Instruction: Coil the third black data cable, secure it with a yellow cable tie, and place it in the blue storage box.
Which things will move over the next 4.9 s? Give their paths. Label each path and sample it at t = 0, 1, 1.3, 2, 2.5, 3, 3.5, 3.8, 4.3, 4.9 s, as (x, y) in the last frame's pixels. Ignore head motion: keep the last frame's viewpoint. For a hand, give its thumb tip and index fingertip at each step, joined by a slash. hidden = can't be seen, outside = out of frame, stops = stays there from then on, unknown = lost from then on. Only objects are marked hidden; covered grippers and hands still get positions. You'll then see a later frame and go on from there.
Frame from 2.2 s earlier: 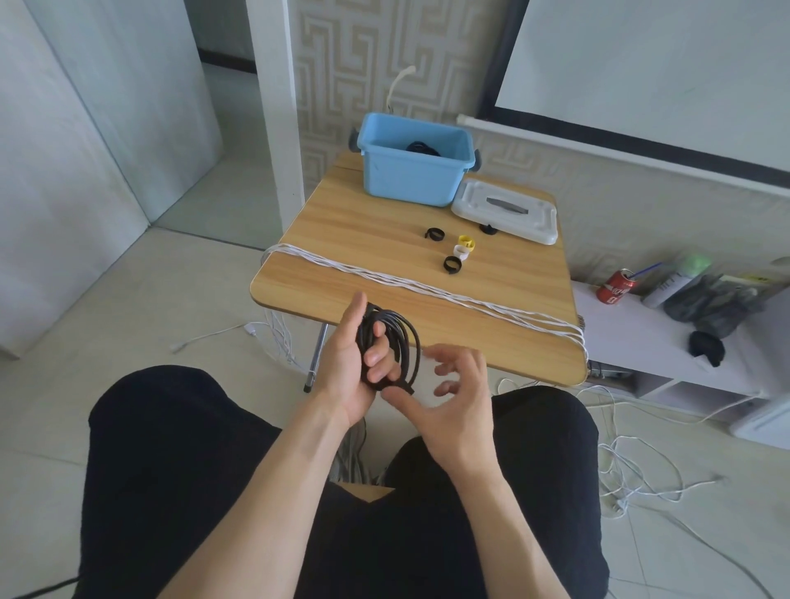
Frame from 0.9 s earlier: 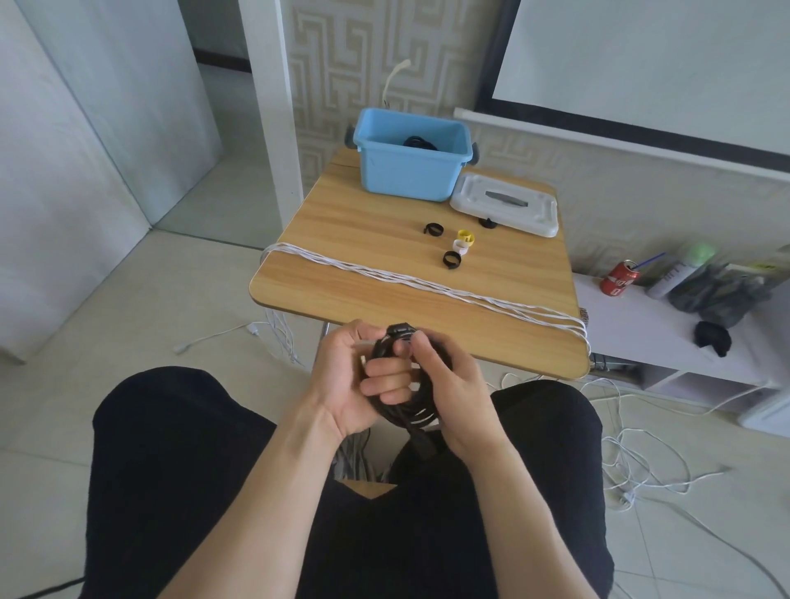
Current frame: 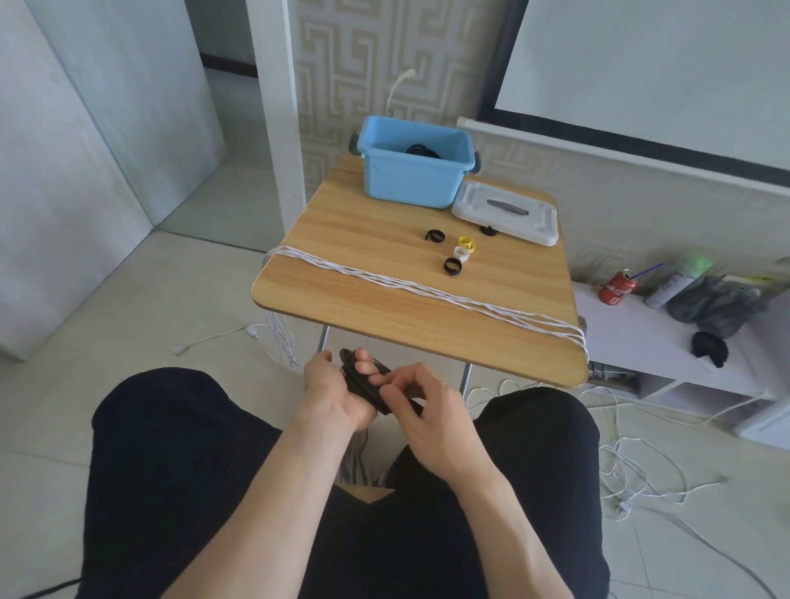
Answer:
black data cable: (370, 384) (414, 327) (419, 326) (431, 300) (416, 286) (415, 277) (406, 270) (412, 278) stops
yellow cable tie: (467, 243) (467, 243) (467, 243) (467, 243) (467, 243) (467, 242) (486, 223) hidden hidden hidden
white cable tie: (462, 253) (462, 253) (462, 253) (462, 253) (462, 253) (462, 253) (475, 230) (456, 254) (455, 248) (462, 243)
left hand: (334, 349)/(364, 350) (412, 296)/(435, 331) (399, 280)/(434, 300) (401, 264)/(430, 298) (391, 255)/(416, 278) (381, 255)/(402, 268) (369, 251)/(397, 262) (378, 255)/(406, 269) stops
right hand: (388, 387)/(389, 388) (416, 346)/(426, 365) (422, 326)/(443, 313) (422, 260)/(425, 285) (431, 243)/(419, 274) (486, 257)/(466, 237) (485, 233)/(487, 235) (461, 257)/(473, 264) (461, 248)/(465, 250) (474, 245)/(468, 247)

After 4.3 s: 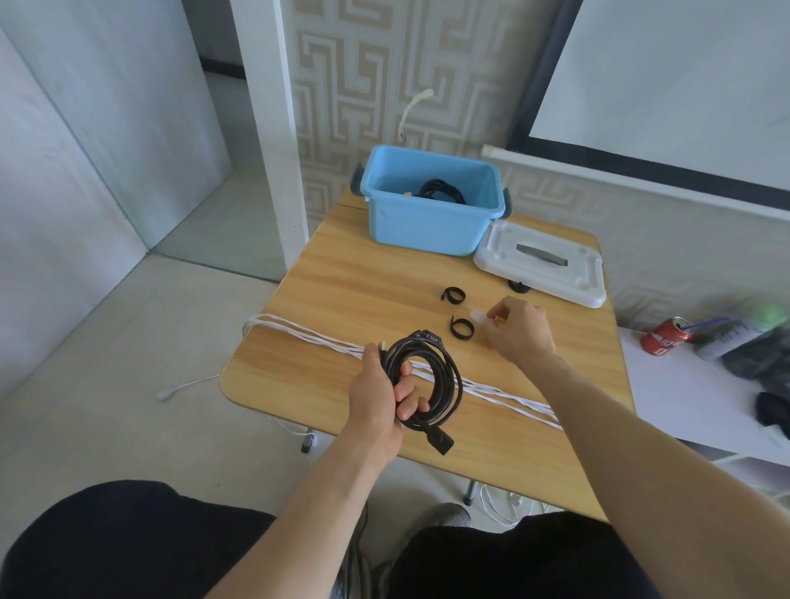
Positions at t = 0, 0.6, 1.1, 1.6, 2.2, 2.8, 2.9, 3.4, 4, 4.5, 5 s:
black data cable: (421, 382) (420, 383) (423, 380) (422, 378) (424, 376) (425, 372) (425, 372) (440, 375) (430, 497) (395, 487) (423, 516)
yellow cable tie: hidden hidden hidden hidden hidden hidden hidden (498, 333) (445, 512) (462, 540) (491, 577)
white cable tie: (479, 317) (488, 310) (476, 318) (468, 323) (464, 320) (462, 316) (466, 318) (473, 317) stops
left hand: (378, 345)/(413, 373) (379, 347)/(413, 374) (383, 344)/(414, 369) (383, 342)/(415, 367) (385, 341)/(417, 363) (385, 337)/(420, 360) (385, 337)/(419, 359) (380, 326)/(429, 363) (459, 469)/(478, 487) (424, 488)/(417, 509) (454, 524)/(436, 544)
right hand: (486, 316)/(491, 317) (502, 313)/(495, 312) (494, 320)/(494, 326) (470, 321)/(480, 319) (476, 320)/(472, 317) (473, 313)/(471, 315) (461, 318)/(474, 311) (497, 303)/(491, 306) (450, 498)/(441, 469) (519, 559)/(515, 537) (533, 552)/(525, 517)

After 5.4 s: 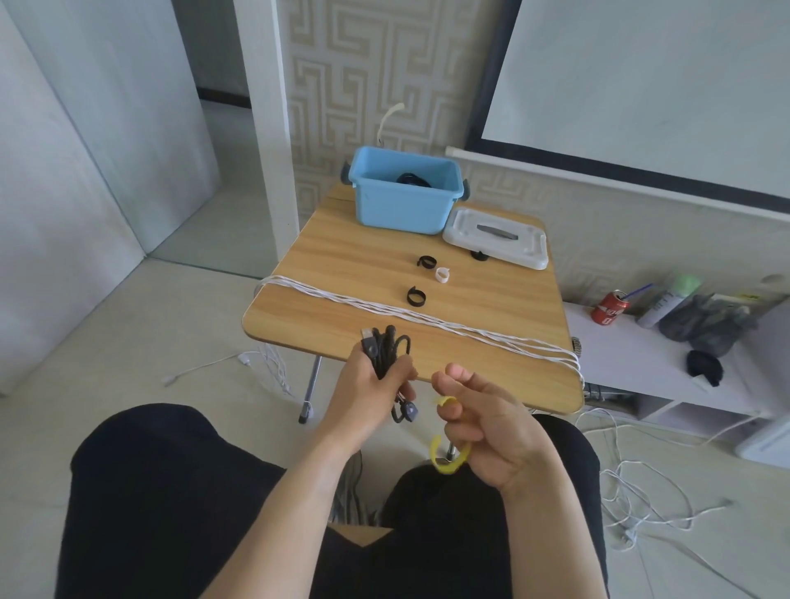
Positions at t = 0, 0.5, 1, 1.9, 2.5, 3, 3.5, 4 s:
black data cable: (388, 362) (416, 384) (415, 382) (404, 373) (388, 381) (407, 377) (408, 361) (412, 367)
yellow cable tie: (444, 455) (438, 439) (442, 448) (447, 379) (435, 400) (458, 374) (408, 355) hidden
left hand: (407, 356)/(403, 372) (414, 346)/(404, 412) (443, 373)/(423, 408) (379, 342)/(402, 356) (354, 341)/(383, 374) (371, 333)/(406, 370) (383, 323)/(410, 372) (395, 332)/(420, 371)
right hand: (435, 386)/(445, 375) (437, 369)/(452, 387) (439, 359)/(433, 386) (440, 375)/(443, 373) (425, 384)/(424, 383) (450, 356)/(454, 363) (411, 370)/(403, 361) (420, 376)/(402, 370)

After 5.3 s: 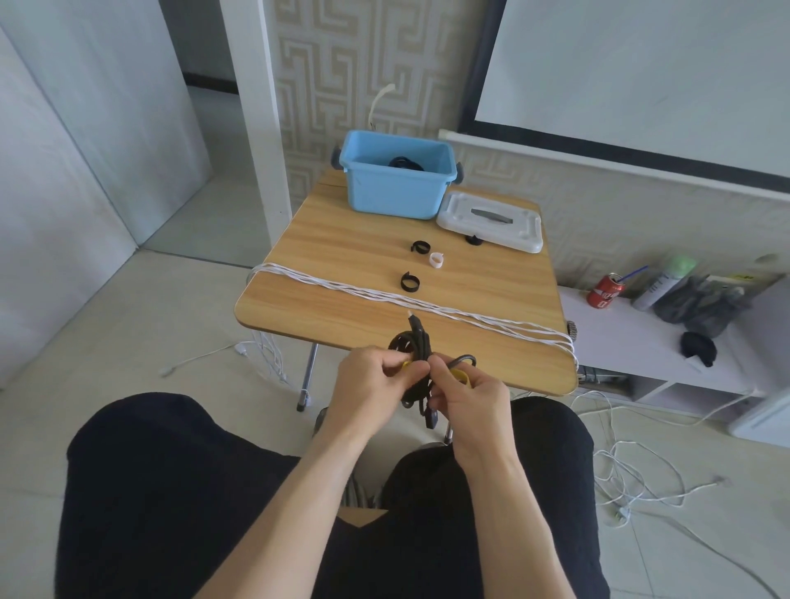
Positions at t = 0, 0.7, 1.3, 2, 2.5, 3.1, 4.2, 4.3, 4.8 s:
black data cable: (420, 368) (425, 391) (447, 435) (418, 423) (413, 420) (410, 422) (412, 411) (415, 409) (417, 421)
yellow cable tie: (454, 373) (453, 380) (436, 358) (394, 367) (390, 358) (405, 382) (412, 392) stops
left hand: (425, 360)/(425, 358) (423, 367)/(427, 377) (448, 391)/(427, 417) (406, 367)/(418, 404) (408, 356)/(422, 388) (413, 377)/(412, 383) (421, 376)/(412, 370) (421, 371)/(416, 371) (406, 363)/(378, 395)
right hand: (434, 357)/(427, 361) (436, 382)/(426, 390) (427, 366)/(442, 385) (408, 395)/(405, 380) (403, 394)/(398, 382) (408, 408)/(414, 393) (417, 407)/(457, 389) (419, 405)/(458, 388) (410, 400)/(450, 379)

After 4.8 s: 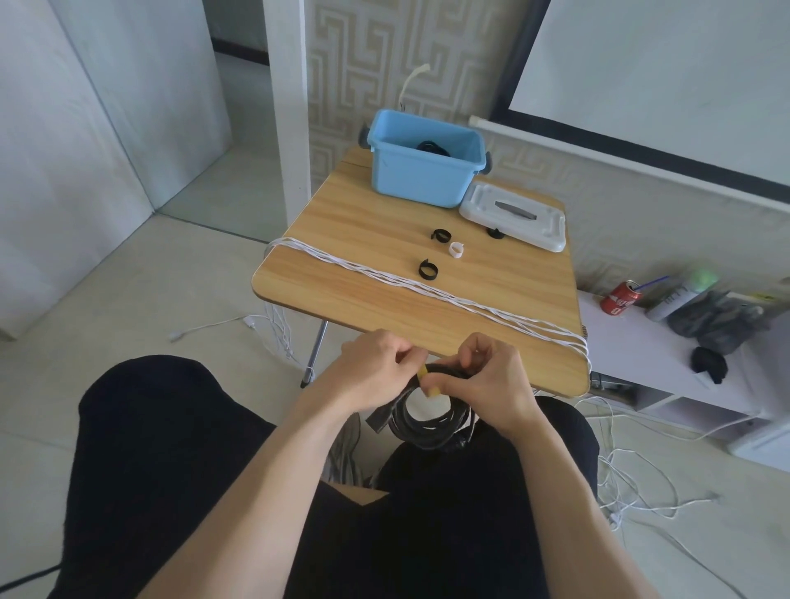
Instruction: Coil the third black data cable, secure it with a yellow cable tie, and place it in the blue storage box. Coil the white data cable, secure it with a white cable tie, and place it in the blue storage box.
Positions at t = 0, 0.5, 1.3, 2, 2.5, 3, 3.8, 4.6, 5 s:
black data cable: (430, 408) (424, 408) (422, 402) (406, 354) (425, 337) (452, 280) (454, 96) (417, 129) (402, 142)
yellow cable tie: (427, 380) (425, 382) (411, 357) (376, 334) (396, 320) (430, 256) (451, 93) (421, 131) (410, 146)
left hand: (423, 349)/(393, 378) (416, 342)/(420, 399) (410, 318)/(413, 380) (366, 318)/(389, 345) (387, 312)/(413, 326) (426, 246)/(450, 262) (453, 98)/(451, 114) (421, 123)/(418, 133) (388, 264)/(392, 259)
right hand: (425, 386)/(467, 369) (419, 370)/(429, 363) (415, 356)/(420, 350) (450, 361)/(420, 365) (469, 343)/(466, 339) (480, 296)/(480, 291) (492, 175)/(484, 176) (482, 195)/(474, 199) (440, 278)/(441, 277)

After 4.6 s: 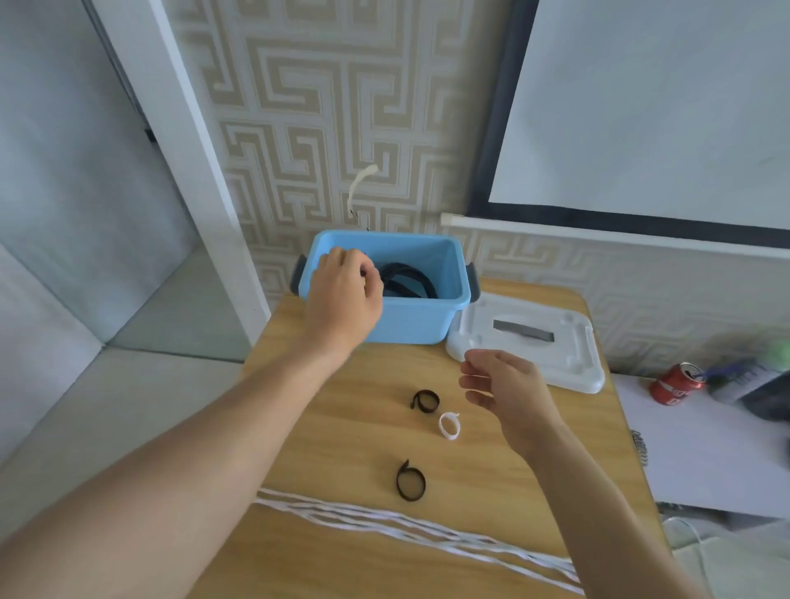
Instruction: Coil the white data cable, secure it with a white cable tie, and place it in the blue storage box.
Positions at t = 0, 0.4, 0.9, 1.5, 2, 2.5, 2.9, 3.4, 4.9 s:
black data cable: (364, 273) (350, 283) stops
white data cable: (405, 522) (405, 522) (358, 489) (348, 440) (403, 497) outside outside outside outside
left hand: (366, 269)/(364, 281) (348, 486)/(355, 469) (288, 496)/(281, 487) (103, 441)/(77, 484) (68, 492)/outside outside outside outside (260, 592)/outside
right hand: (472, 357)/(462, 362) (429, 514)/(431, 503) (441, 502)/(441, 512) (599, 439)/(597, 444) (738, 500)/(740, 528) outside outside/(766, 539) outside outside

